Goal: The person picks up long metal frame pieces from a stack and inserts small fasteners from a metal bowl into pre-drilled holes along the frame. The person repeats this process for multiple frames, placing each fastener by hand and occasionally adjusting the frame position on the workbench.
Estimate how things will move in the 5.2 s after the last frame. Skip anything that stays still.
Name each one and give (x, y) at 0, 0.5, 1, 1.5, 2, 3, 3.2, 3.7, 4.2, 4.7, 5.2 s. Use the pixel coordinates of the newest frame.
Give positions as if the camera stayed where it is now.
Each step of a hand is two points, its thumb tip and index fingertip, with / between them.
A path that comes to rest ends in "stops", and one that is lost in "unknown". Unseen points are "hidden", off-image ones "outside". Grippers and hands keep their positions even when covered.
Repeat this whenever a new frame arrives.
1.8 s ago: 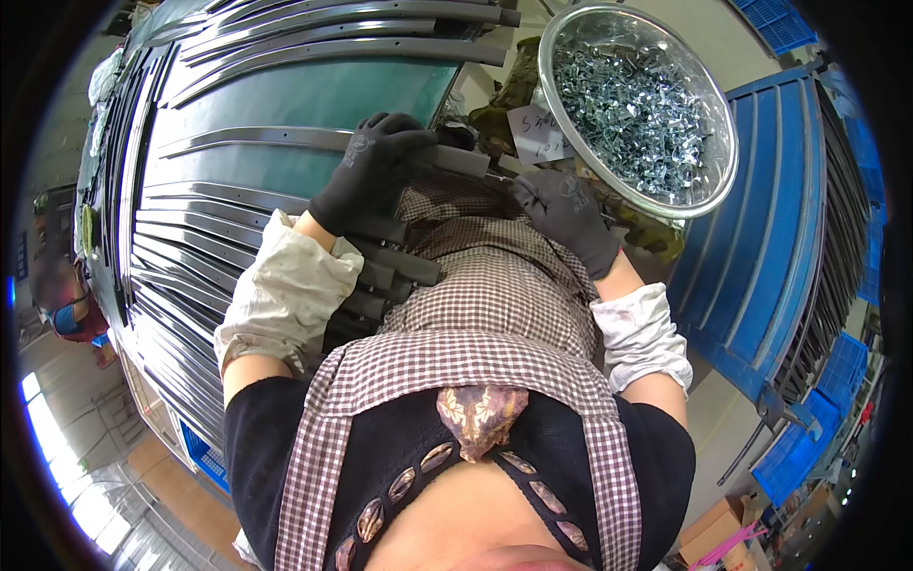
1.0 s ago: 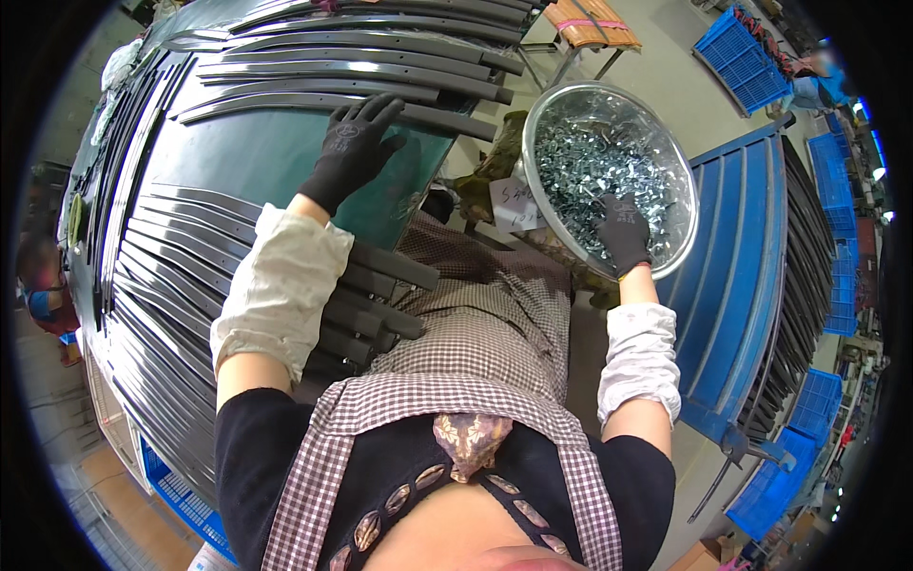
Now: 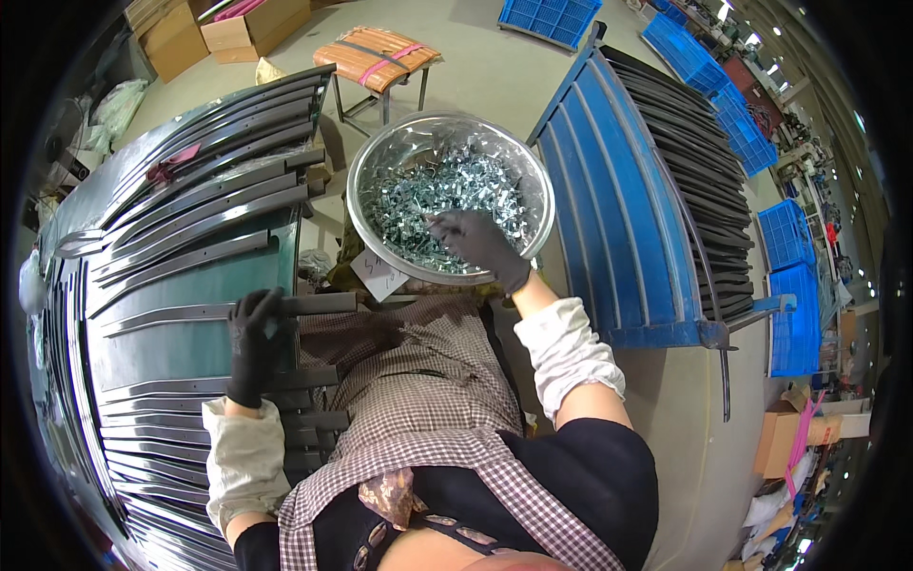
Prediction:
long dark metal frame strip: (224, 310) (222, 311) (222, 311) (225, 326) (222, 332) (190, 367) stops
long dark metal frame strip: (178, 261) (178, 261) (178, 261) (178, 261) (178, 261) (187, 257) (181, 257) (221, 316) stops
small silver metal fastener: (431, 221) (358, 355) (377, 345) (365, 315) hidden hidden hidden hidden hidden hidden hidden
small silver metal fastener: hidden hidden hidden hidden hidden hidden hidden (393, 288) (350, 347) (375, 350) (355, 328)
left hand: (291, 323)/(284, 297) (347, 369)/(350, 352) (341, 339)/(338, 317) (313, 334)/(307, 299) (313, 338)/(305, 302) (243, 267)/(234, 236) (254, 262)/(241, 239) (316, 330)/(308, 299) (352, 377)/(344, 362) (350, 371)/(354, 351) (308, 330)/(309, 302)
right hand: (433, 237)/(428, 230) (367, 366)/(357, 350) (378, 348)/(375, 327) (371, 319)/(369, 306) (393, 322)/(398, 316) (470, 229)/(474, 212) (469, 221)/(472, 219) (403, 295)/(392, 292) (369, 370)/(357, 356) (379, 366)/(379, 352) (366, 325)/(355, 302)

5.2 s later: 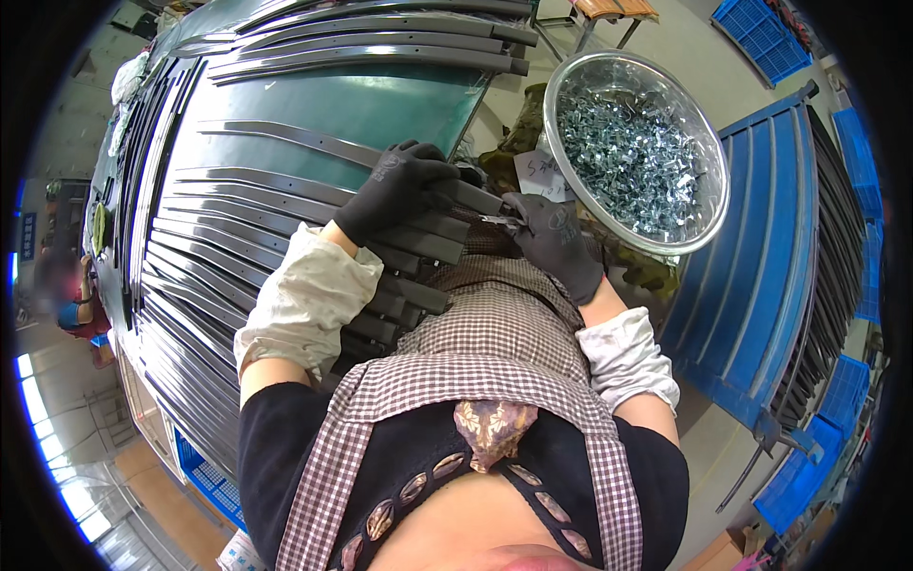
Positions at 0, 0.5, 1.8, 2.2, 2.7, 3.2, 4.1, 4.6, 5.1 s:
long dark metal frame strip: (349, 151) (344, 154) (246, 271) stops
long dark metal frame strip: (364, 56) (364, 56) (364, 56) (351, 60) (344, 133) (348, 145) (363, 148) (362, 149) (362, 158)
small silver metal fastener: hidden hidden hidden hidden hidden (652, 168) (512, 239) (522, 197) hidden
left hand: (441, 199)/(456, 172) (436, 198)/(449, 172) (421, 173)/(423, 148) (420, 84)/(421, 56) (431, 147)/(425, 129) (429, 174)/(426, 159) (476, 246)/(508, 232) (458, 192)/(471, 160) (453, 202)/(466, 173)
right hand: (506, 222)/(507, 195) (525, 228)/(530, 223) (648, 187)/(651, 179) (643, 196)/(652, 185) (641, 184)/(647, 180) (654, 169)/(653, 161) (510, 265)/(511, 240) (527, 219)/(531, 193) (524, 209)/(528, 202)

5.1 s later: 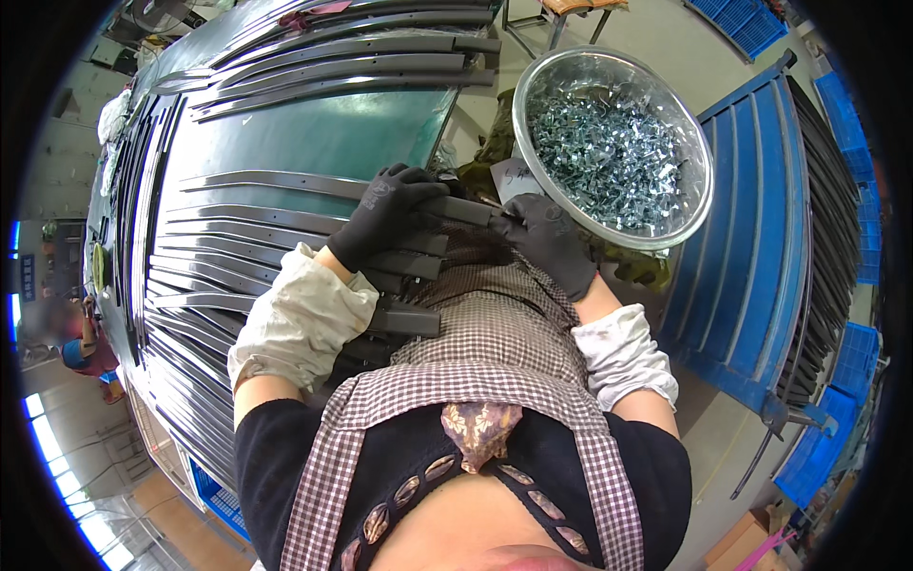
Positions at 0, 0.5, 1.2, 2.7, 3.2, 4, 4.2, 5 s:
long dark metal frame strip: (340, 187) (339, 186) (288, 214) (261, 233) stops
long dark metal frame strip: (340, 84) (340, 84) (340, 84) (340, 84) (326, 91) (321, 157) (322, 160) (330, 178)
left hand: (433, 219)/(443, 190) (436, 217)/(447, 192) (395, 228)/(388, 225) (269, 242)/(245, 230) (388, 96)/(372, 63) (396, 168)/(395, 147) (400, 173)/(394, 153) (404, 191)/(396, 175)
right hand: (504, 220)/(508, 211) (503, 235)/(511, 228) (548, 238)/(552, 226) (620, 163)/(630, 141) (618, 170)/(617, 163) (640, 162)/(645, 164) (641, 170)/(643, 173) (635, 175)/(642, 179)

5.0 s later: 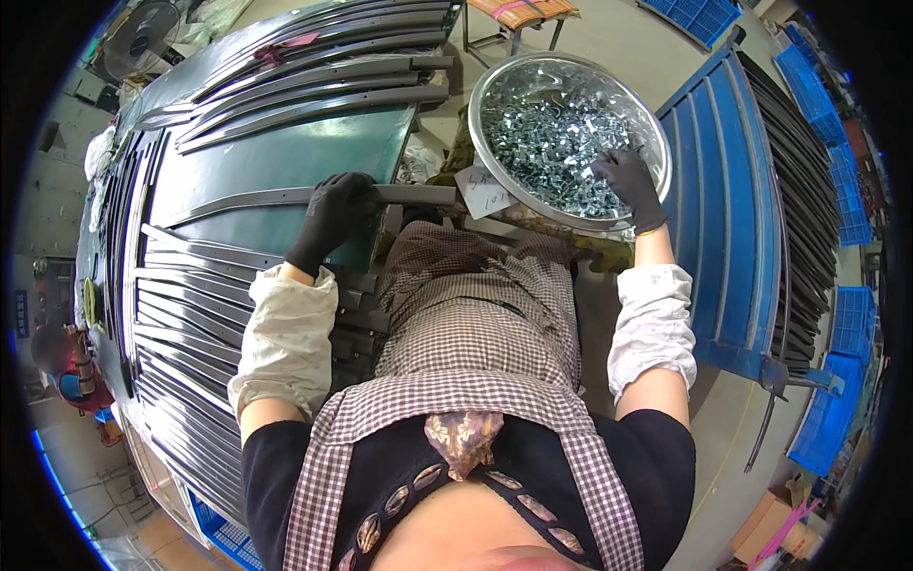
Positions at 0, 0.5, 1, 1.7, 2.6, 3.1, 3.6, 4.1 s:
long dark metal frame strip: (307, 196) (309, 194) (309, 194) (318, 208) (310, 207) (310, 214) (242, 242) (235, 241)
small silver metal fastener: hidden (453, 263) (464, 235) (461, 233) hidden hidden hidden hidden
left hand: (375, 204)/(367, 190) (437, 271)/(447, 251) (428, 236)/(441, 203) (418, 240)/(427, 212) (413, 238)/(421, 212) (411, 239)/(417, 218) (356, 248)/(361, 233) (360, 229)/(362, 223)
right hand: (593, 165)/(601, 169) (462, 255)/(458, 251) (467, 248)/(468, 223) (463, 241)/(460, 219) (483, 245)/(487, 239) (476, 252)/(479, 244) (574, 179)/(582, 157) (580, 175)/(583, 163)

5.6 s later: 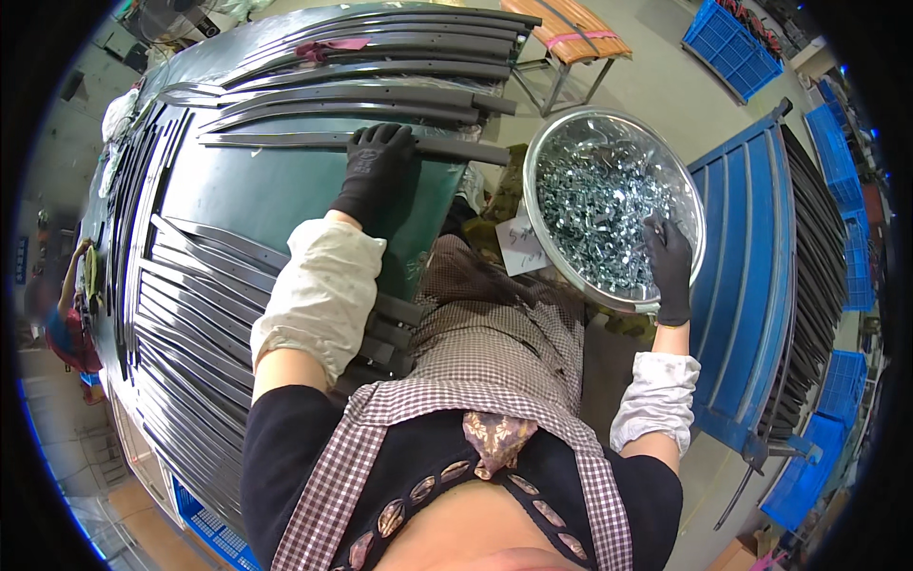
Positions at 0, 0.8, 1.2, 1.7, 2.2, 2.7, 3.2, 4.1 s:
long dark metal frame strip: (347, 140) (343, 216) (360, 228) (360, 228) (361, 227) (355, 226) (354, 224) (301, 251)
small silver metal fastener: hidden (576, 306) (495, 329) (488, 317) (502, 280) hidden hidden hidden
left hand: (414, 158)/(412, 133) (392, 243)/(388, 224) (478, 345)/(486, 326) (461, 339)/(475, 330) (445, 271)/(460, 242) (438, 269)/(451, 240) (440, 265)/(451, 239) (408, 269)/(413, 250)
right hand: (648, 227)/(647, 221) (580, 287)/(572, 276) (502, 317)/(494, 294) (487, 351)/(489, 304) (505, 291)/(508, 263) (525, 288)/(527, 283) (516, 290)/(518, 285) (601, 242)/(618, 223)

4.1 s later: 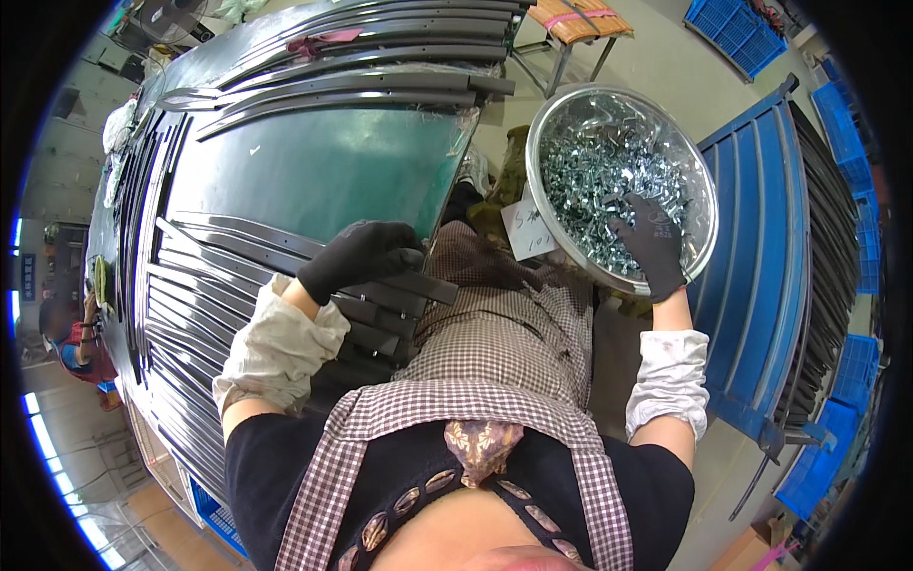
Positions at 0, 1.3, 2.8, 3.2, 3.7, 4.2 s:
long dark metal frame strip: (335, 98) (339, 199) (353, 199) (352, 203) stops
small silver metal fastener: hidden (609, 215) (496, 285) (504, 263) hidden hidden
left hand: (410, 259)/(415, 240) (439, 247)/(442, 215) (476, 283)/(479, 268) (449, 255)/(462, 226) (446, 252)/(458, 225) (446, 248)/(459, 225)
right hand: (610, 223)/(626, 203) (601, 237)/(595, 210) (499, 303)/(510, 263) (516, 272)/(512, 240) (512, 265)/(519, 250) (501, 270)/(505, 261)

